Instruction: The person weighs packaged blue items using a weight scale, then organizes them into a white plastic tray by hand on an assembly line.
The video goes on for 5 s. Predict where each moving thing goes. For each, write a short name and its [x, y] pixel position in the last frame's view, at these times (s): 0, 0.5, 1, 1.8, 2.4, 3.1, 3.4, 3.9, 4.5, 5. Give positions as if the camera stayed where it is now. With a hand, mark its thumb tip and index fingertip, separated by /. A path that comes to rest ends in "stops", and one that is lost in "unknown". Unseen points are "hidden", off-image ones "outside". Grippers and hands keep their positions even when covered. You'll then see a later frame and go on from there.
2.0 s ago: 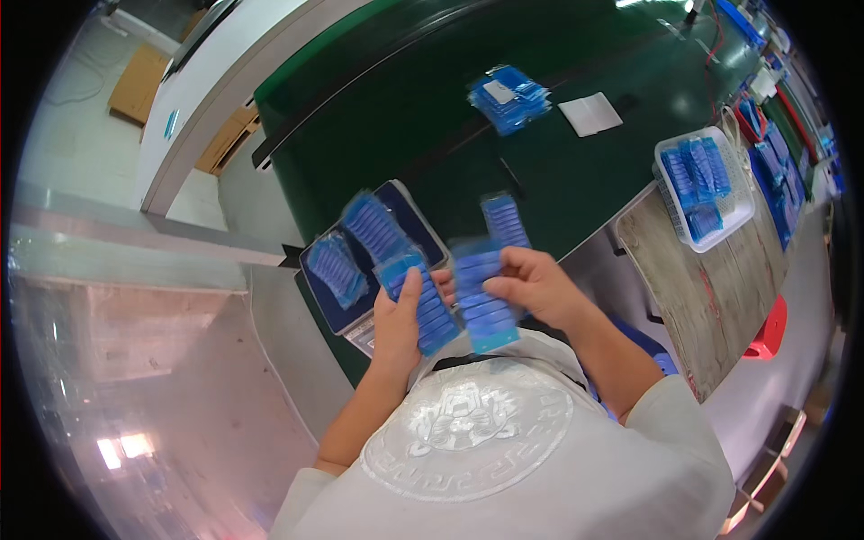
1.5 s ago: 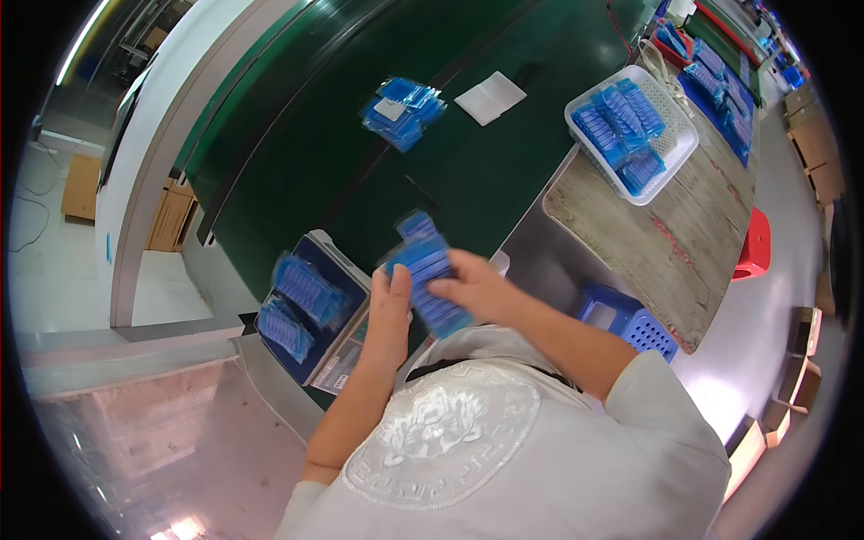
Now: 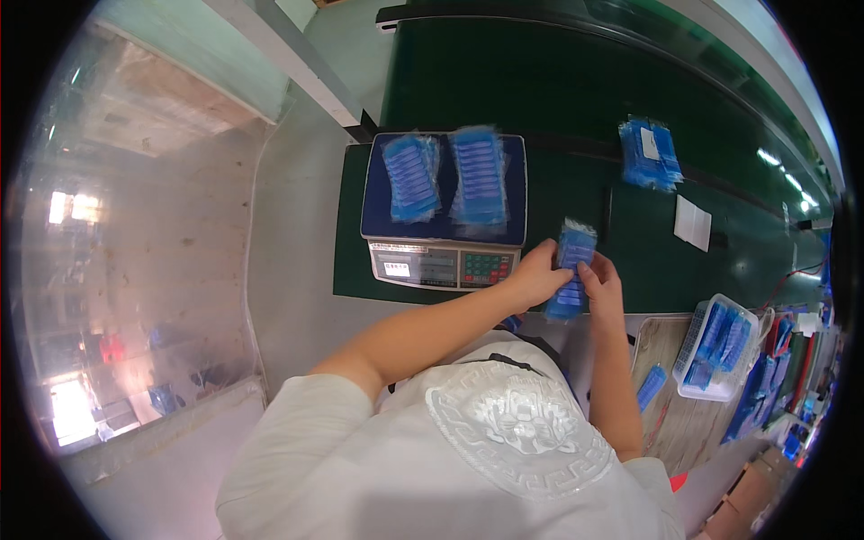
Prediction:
thin bunch of blue packets: [571, 269] [483, 239] [505, 182] [490, 167] stops
left hand: [565, 276]/[559, 259] [464, 248]/[474, 222] [442, 271]/[451, 261] [395, 449]/[408, 451] [397, 444]/[403, 449] [410, 447]/[423, 455] [406, 443]/[414, 453] [407, 447]/[408, 452] [404, 451]/[424, 461] [406, 447]/[407, 452]
right hand: [582, 267]/[582, 255] [496, 253]/[503, 213] [508, 185]/[514, 160] [499, 267]/[539, 241] [478, 266]/[523, 239] [488, 274]/[530, 242] [486, 274]/[528, 241] [489, 274]/[530, 242] [486, 276]/[531, 242] [474, 279]/[527, 244]

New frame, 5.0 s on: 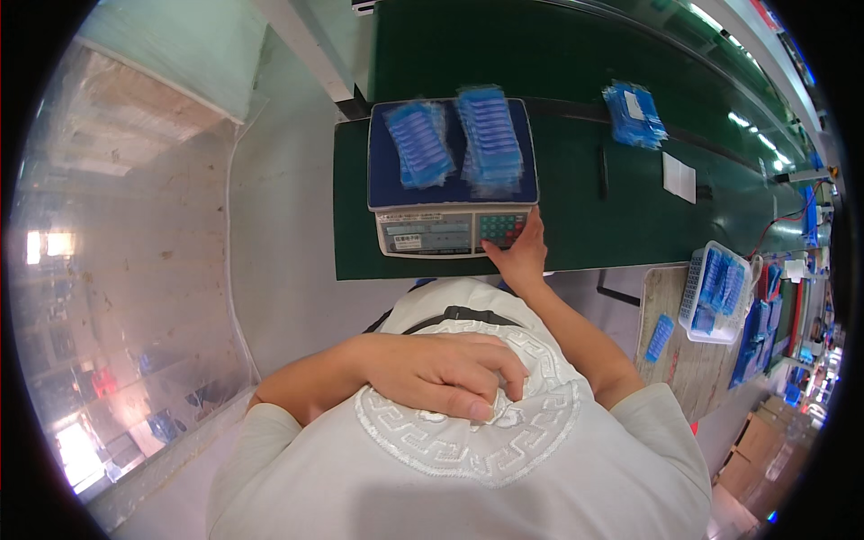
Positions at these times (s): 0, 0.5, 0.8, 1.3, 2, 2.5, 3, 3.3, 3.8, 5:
short stack of blue packets: [420, 143] [420, 143] [420, 143] [430, 138] [403, 145] [388, 150] [424, 151] stops
tall stack of blue packets: [490, 142] [490, 142] [490, 142] [475, 135] [449, 140] [438, 147] [459, 154] stops
thin bunch of blue packets: [491, 132] [491, 132] [491, 132] [476, 132] [449, 138] [437, 144] hidden hidden hidden hidden
flat blue packet: [660, 337] [660, 337] [660, 337] [660, 337] [660, 337] [660, 337] [660, 337] [663, 338] [652, 334] [673, 301]
left hand: [481, 416]/[476, 424] [478, 411]/[478, 421] [421, 201]/[428, 198] [429, 139]/[422, 131] [409, 143]/[409, 136] [400, 141]/[392, 134] [336, 137]/[325, 124] [477, 150]/[479, 141] [606, 211]/[601, 208] [644, 281]/[640, 259]
right hand: [485, 246]/[533, 206] [495, 238]/[540, 208] [526, 188]/[552, 164] [478, 138]/[492, 127] [457, 145]/[467, 129] [450, 155]/[476, 133] [628, 245]/[634, 240] [654, 336]/[666, 336] [639, 346]/[655, 346] [668, 306]/[662, 292]

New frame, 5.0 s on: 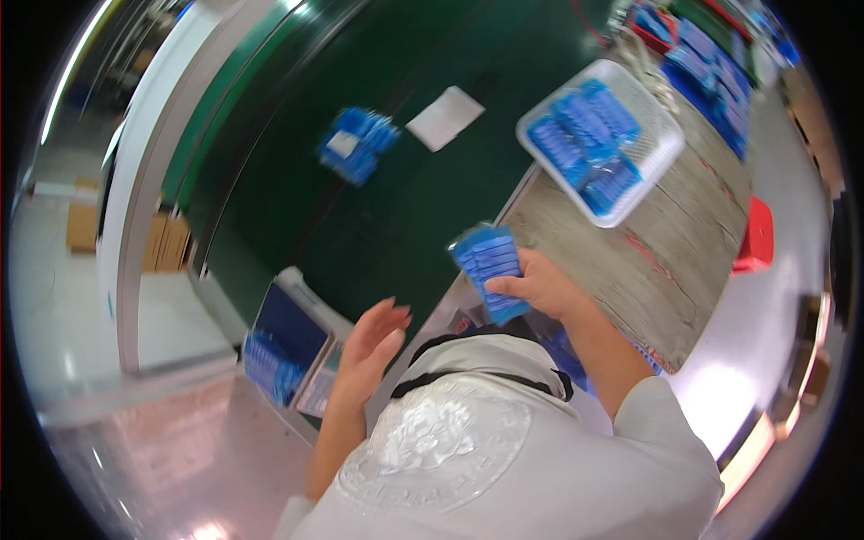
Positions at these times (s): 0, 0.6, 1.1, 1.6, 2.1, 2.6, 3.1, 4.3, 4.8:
flat blue packet: [491, 273] [377, 322] [432, 267] [451, 264] [451, 278] [443, 283] [436, 299] [298, 406] [286, 408]
thick bunch of blue packets: [610, 111] [610, 111] [601, 111] [601, 116] [599, 122] [618, 99] [601, 85] [310, 370] [308, 371]
left hand: [398, 331]/[397, 305] [379, 310]/[392, 295] [438, 257]/[442, 248] [455, 248]/[458, 244] [456, 258]/[458, 253] [449, 265]/[451, 260] [444, 276]/[447, 267] [301, 400]/[306, 383] [294, 398]/[296, 382]
right hand: [490, 284]/[483, 271] [446, 280]/[451, 268] [603, 119]/[614, 98] [604, 125]/[617, 107] [603, 125]/[607, 116] [622, 103]/[626, 92] [613, 88]/[597, 79] [303, 383]/[306, 366] [298, 386]/[299, 361]

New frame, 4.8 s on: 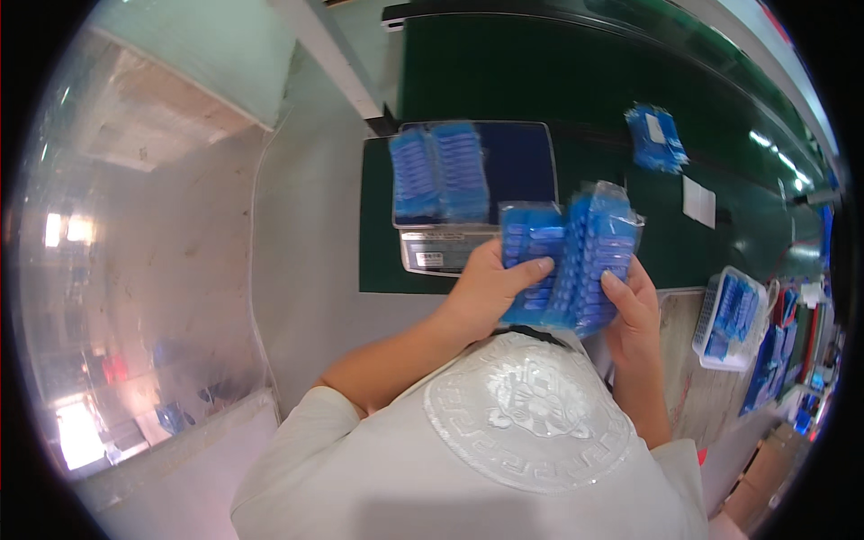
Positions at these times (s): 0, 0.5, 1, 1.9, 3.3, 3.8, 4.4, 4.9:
flat blue packet: [531, 263] [544, 278] [553, 284] [547, 276] [548, 279] hidden hidden hidden
thick bunch of blue packets: [595, 261] [605, 276] [619, 278] [616, 282] [613, 283] [544, 271] [522, 256] [536, 267]
left hand: [549, 264]/[554, 248] [562, 273]/[566, 256] [561, 280]/[568, 263] [560, 275]/[565, 253] [564, 273]/[566, 254] [561, 272]/[570, 258] [545, 268]/[545, 247] [567, 295]/[553, 245]
right hand: [610, 273]/[600, 244] [615, 291]/[608, 266] [635, 293]/[623, 266] [634, 297]/[623, 270] [630, 295]/[616, 270] [565, 279]/[567, 240] [542, 297]/[546, 248] [561, 272]/[560, 233]

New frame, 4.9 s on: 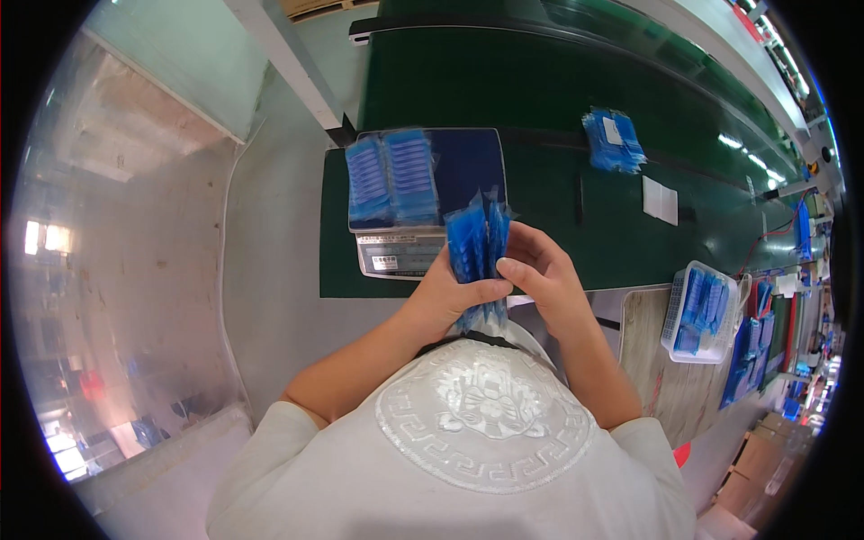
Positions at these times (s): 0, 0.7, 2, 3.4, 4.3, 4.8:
thick bunch of blue packets: [479, 259] [479, 262] [389, 249] [467, 251] [476, 252] [482, 263]
left hand: [509, 283]/[497, 238] [501, 278]/[491, 242] [404, 260]/[405, 229] [483, 261]/[480, 231] [480, 264]/[483, 237] [488, 268]/[501, 246]
right hand: [504, 263]/[505, 227] [506, 266]/[506, 229] [459, 190]/[494, 165] [517, 246]/[504, 247] [499, 269]/[515, 241] [512, 257]/[529, 215]

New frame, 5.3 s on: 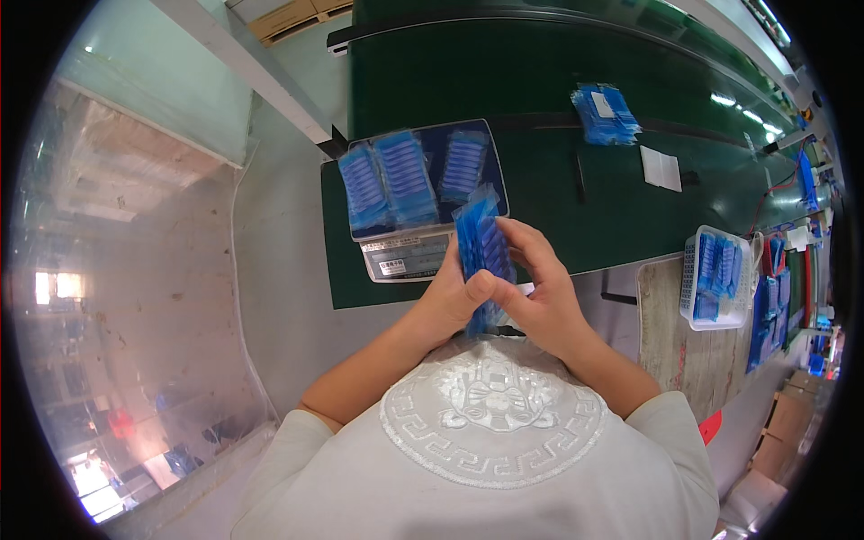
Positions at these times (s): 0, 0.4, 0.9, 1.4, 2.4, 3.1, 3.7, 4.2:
thick bunch of blue packets: [483, 258] [485, 258] [488, 257] [480, 252] [496, 253] [502, 258] [498, 255] [520, 261]
left hand: [487, 280]/[493, 223] [513, 287]/[501, 229] [514, 286]/[499, 225] [501, 262]/[492, 222] [510, 277]/[501, 229] [506, 279]/[505, 236] [497, 265]/[499, 237] [519, 278]/[519, 244]
right hand: [487, 283]/[501, 223] [512, 272]/[511, 221] [515, 269]/[512, 220] [517, 311]/[524, 228] [534, 255]/[524, 239] [536, 258]/[537, 243] [534, 255]/[533, 247] [538, 264]/[542, 243]

